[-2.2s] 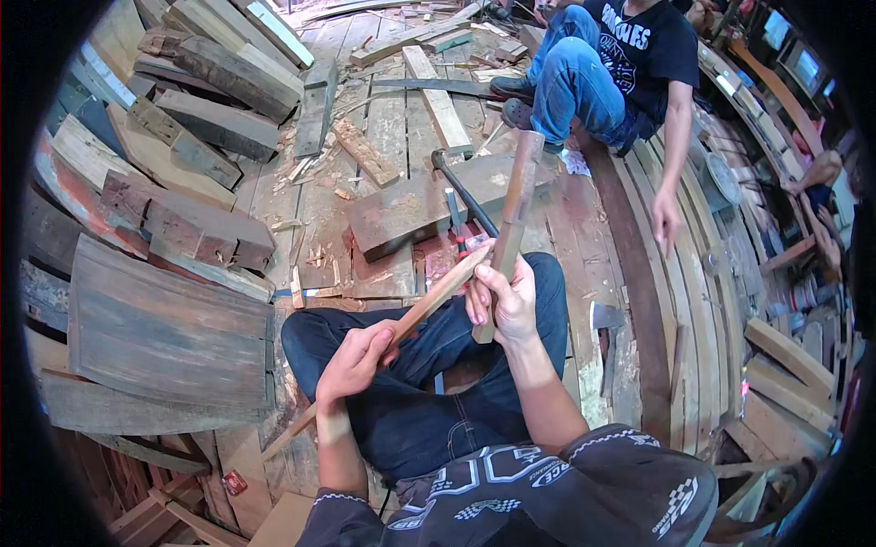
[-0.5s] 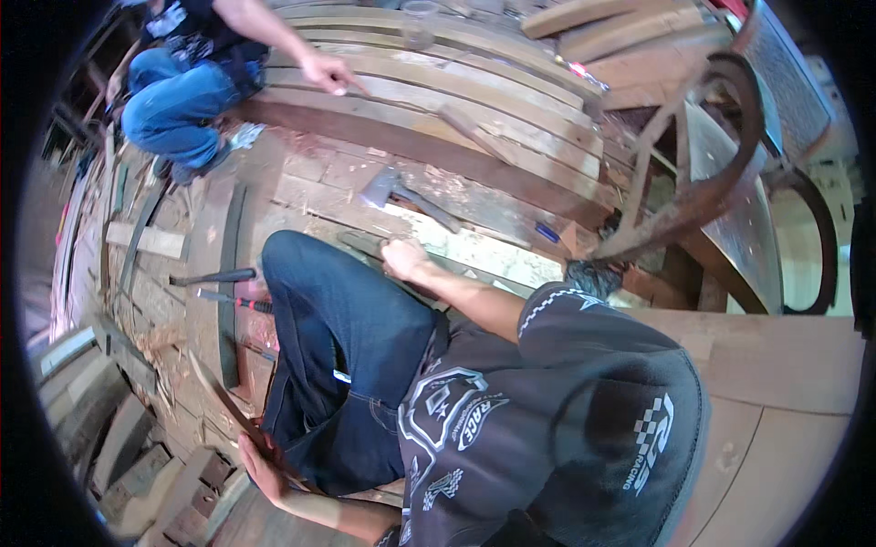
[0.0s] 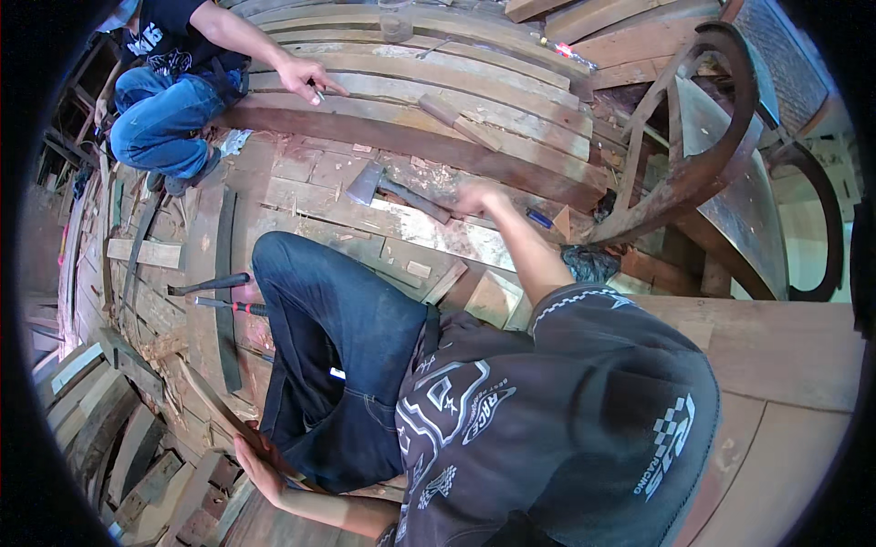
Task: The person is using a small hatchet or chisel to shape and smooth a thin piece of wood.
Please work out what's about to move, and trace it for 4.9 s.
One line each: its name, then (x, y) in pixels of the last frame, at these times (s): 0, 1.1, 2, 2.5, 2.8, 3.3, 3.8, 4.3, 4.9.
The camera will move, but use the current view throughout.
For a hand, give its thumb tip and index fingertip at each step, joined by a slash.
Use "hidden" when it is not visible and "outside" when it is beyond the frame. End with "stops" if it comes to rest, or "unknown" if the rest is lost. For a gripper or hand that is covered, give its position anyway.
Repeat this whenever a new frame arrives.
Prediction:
long thin pointed wooden stick: (246, 432) (277, 439) (285, 440) (288, 446) (307, 448) (314, 450) (300, 443) (289, 437) (278, 420)
small blue lighter: (539, 219) (321, 139) hidden hidden hidden hidden hidden hidden hidden
left hand: (232, 436)/(249, 425) (255, 420)/(273, 412) (264, 401)/(281, 396) (250, 401)/(267, 396) (266, 395)/(275, 395) (269, 392)/(278, 395) (265, 395)/(273, 397) (266, 405)/(272, 404) (263, 398)/(271, 399)
right hand: (460, 207)/(468, 208) (342, 127)/(347, 120) (276, 228)/(275, 227) (247, 323)/(249, 326) (255, 331)/(259, 328) (264, 338)/(266, 333) (256, 341)/(255, 334) (261, 353)/(264, 348) (260, 352)/(260, 349)

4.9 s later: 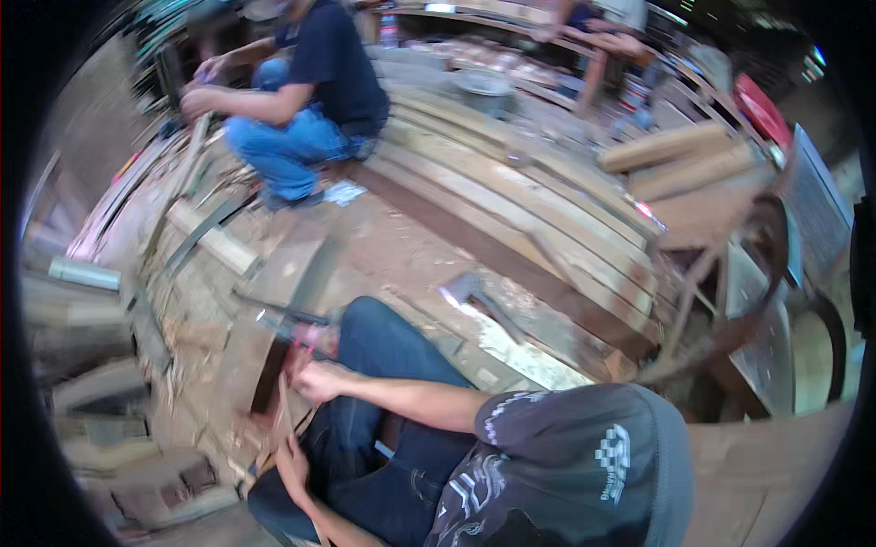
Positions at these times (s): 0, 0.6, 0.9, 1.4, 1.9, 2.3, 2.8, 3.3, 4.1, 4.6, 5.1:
long thin pointed wooden stick: (294, 458) (318, 487) (321, 491) (320, 492) (321, 493) (321, 494) (324, 496) (326, 499) (283, 466) (320, 491) (319, 493)
left hand: (290, 433)/(294, 437) (304, 429)/(304, 433) (305, 429)/(305, 432) (304, 429)/(304, 433) (304, 430)/(305, 434) (304, 429)/(305, 434) (306, 429)/(304, 430) (305, 429)/(304, 431) (260, 405)/(260, 413) (281, 404)/(279, 413) (286, 407)/(280, 414)
right hand: (306, 391)/(305, 389) (318, 384)/(321, 379) (318, 383)/(321, 377) (320, 387)/(321, 379) (319, 387)/(322, 379) (319, 387)/(321, 381) (320, 387)/(322, 380) (322, 388)/(324, 381) (311, 360)/(312, 356) (310, 317)/(303, 294) (325, 353)/(329, 344)

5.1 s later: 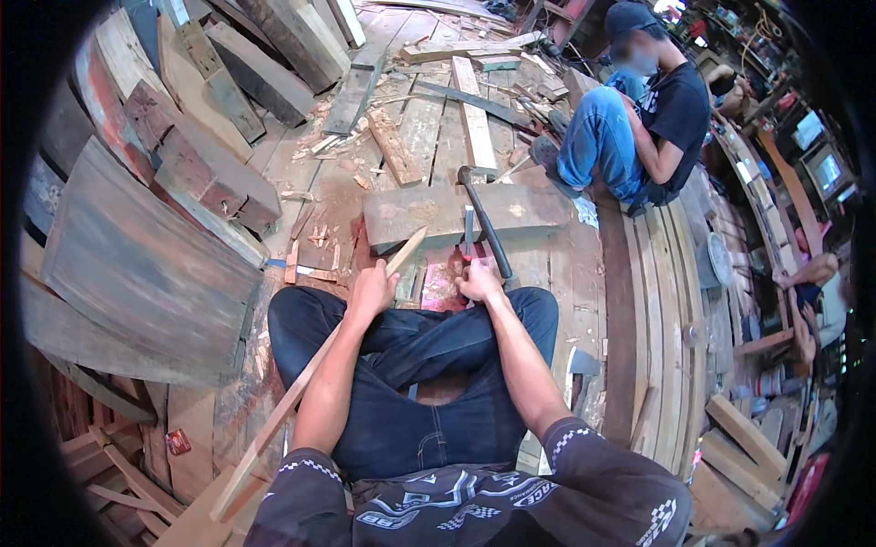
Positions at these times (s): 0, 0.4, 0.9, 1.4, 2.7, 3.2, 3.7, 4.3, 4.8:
right hand: (457, 280)/(464, 277) (453, 280)/(460, 275) (586, 116)/(575, 114) (533, 154)/(527, 159) (489, 227)/(491, 234) stops

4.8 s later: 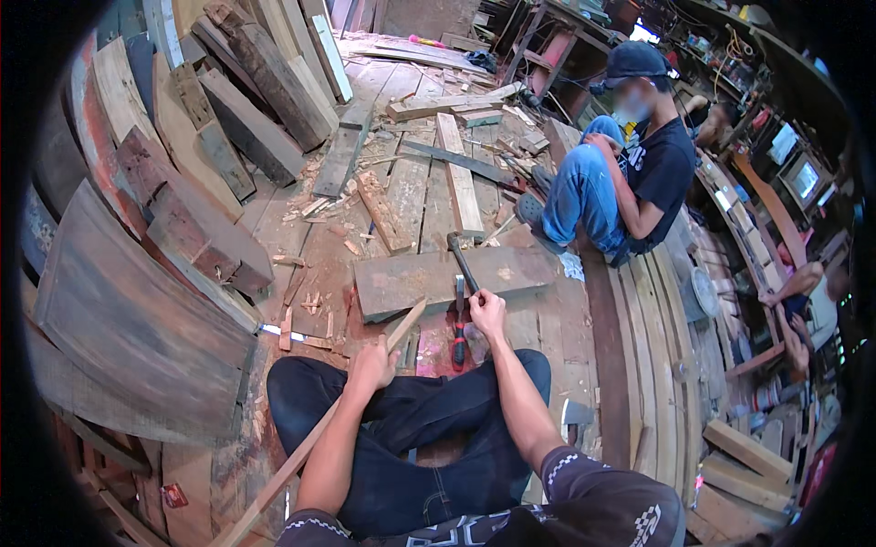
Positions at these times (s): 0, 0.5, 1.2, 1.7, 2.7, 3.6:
chisel with red and black handle: (460, 321) (460, 321) (460, 321) (460, 321) (461, 316) (444, 301)
black-handled claw hammer: (467, 273) (465, 272) (468, 273) (468, 273) (476, 288) (476, 288)
left hand: (395, 353)/(382, 343) (397, 357)/(381, 340) (398, 356)/(378, 340) (395, 348)/(380, 346) (384, 334)/(372, 337) (384, 339)/(370, 336)
right hand: (474, 295)/(476, 298) (473, 294)/(476, 298) (472, 295)/(475, 298) (472, 294)/(474, 297) (450, 327)/(463, 329) (446, 317)/(455, 315)

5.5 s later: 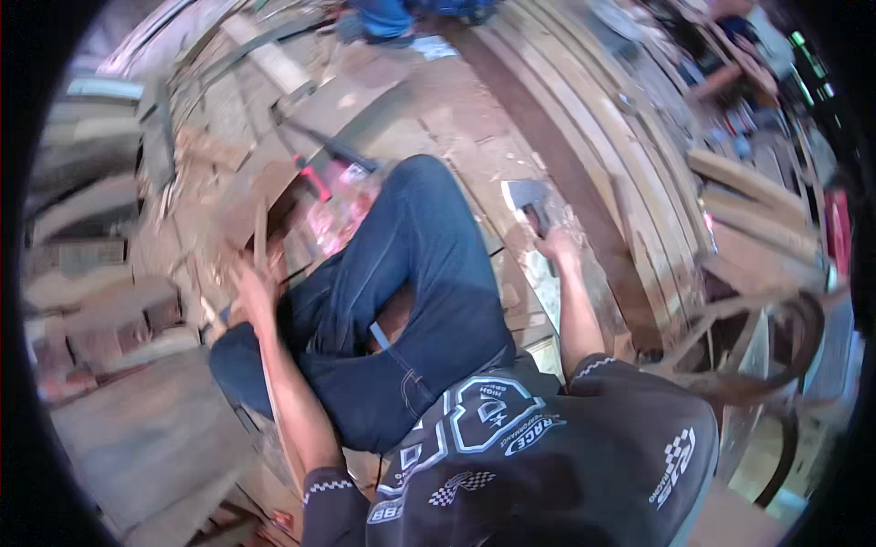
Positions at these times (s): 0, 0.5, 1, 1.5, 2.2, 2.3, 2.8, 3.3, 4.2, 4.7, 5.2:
long thin pointed wooden stick: (263, 308) (263, 303) (266, 316) (280, 365) (284, 363) (279, 355) (285, 357) (300, 367) (291, 356) (294, 352) (293, 338)
flat sanding stick: hidden hidden hidden hidden hidden (519, 224) (416, 160) (317, 186) (284, 204) (274, 235) (274, 208)
left hand: (264, 255)/(243, 251) (266, 252)/(252, 249) (277, 247)/(264, 250) (285, 255)/(271, 256) (286, 255)/(272, 257) (286, 255)/(272, 257) (289, 259)/(272, 256) (291, 251)/(281, 249) (269, 258)/(267, 268) (273, 269)/(267, 268) (272, 259)/(266, 259)
right hand: (535, 241)/(551, 231) (636, 225)/(657, 227) (613, 236)/(643, 230) (603, 234)/(625, 220) (507, 250)/(512, 240) (517, 223)/(524, 212) (431, 180)/(428, 164) (333, 194)/(336, 182) (298, 212)/(273, 189) (293, 245)/(261, 221) (287, 227)/(273, 193)

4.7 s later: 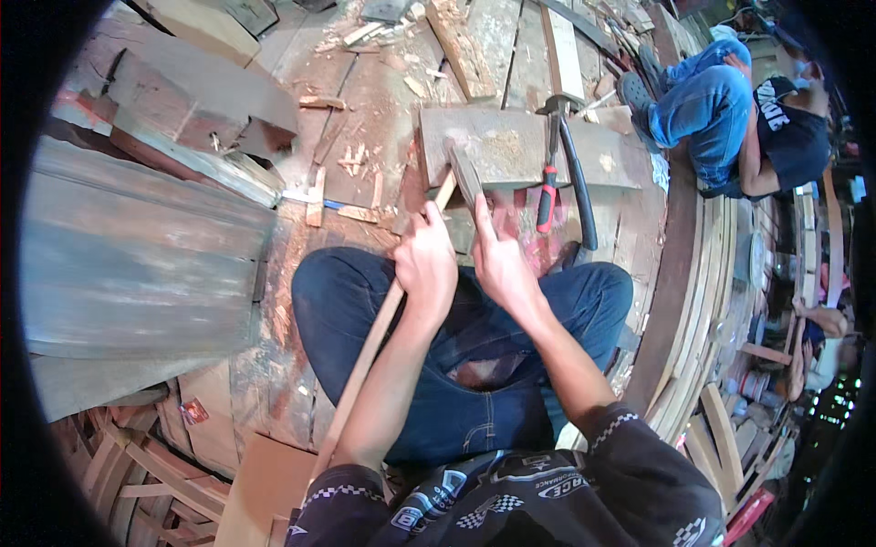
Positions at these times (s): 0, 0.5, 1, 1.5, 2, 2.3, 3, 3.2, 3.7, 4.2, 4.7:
long thin pointed wooden stick: (383, 321) (394, 307) (396, 300) (374, 345) (405, 266) (388, 274) (393, 271) (394, 272) (400, 268) (384, 282) (348, 292)
flat sanding stick: (478, 208) (485, 174) (484, 197) (531, 247) (530, 237) (509, 234) (467, 228) (465, 204) (473, 240) (504, 237) (505, 234)
left hand: (431, 225)/(426, 218) (440, 217)/(434, 211) (432, 226)/(425, 219) (462, 241)/(455, 247) (446, 234)/(429, 225) (417, 244)/(399, 241) (426, 248)/(404, 246) (428, 247)/(408, 247) (427, 253)/(407, 252) (437, 252)/(413, 245) (413, 238)/(390, 229)
right hand: (480, 232)/(485, 187) (481, 204)/(496, 161) (484, 231)/(499, 187) (522, 267)/(533, 248) (529, 248)/(546, 211) (509, 247)/(525, 203) (463, 243)/(478, 199) (464, 217)/(477, 177) (467, 247)/(480, 204) (501, 244)/(516, 200) (501, 241)/(520, 196)

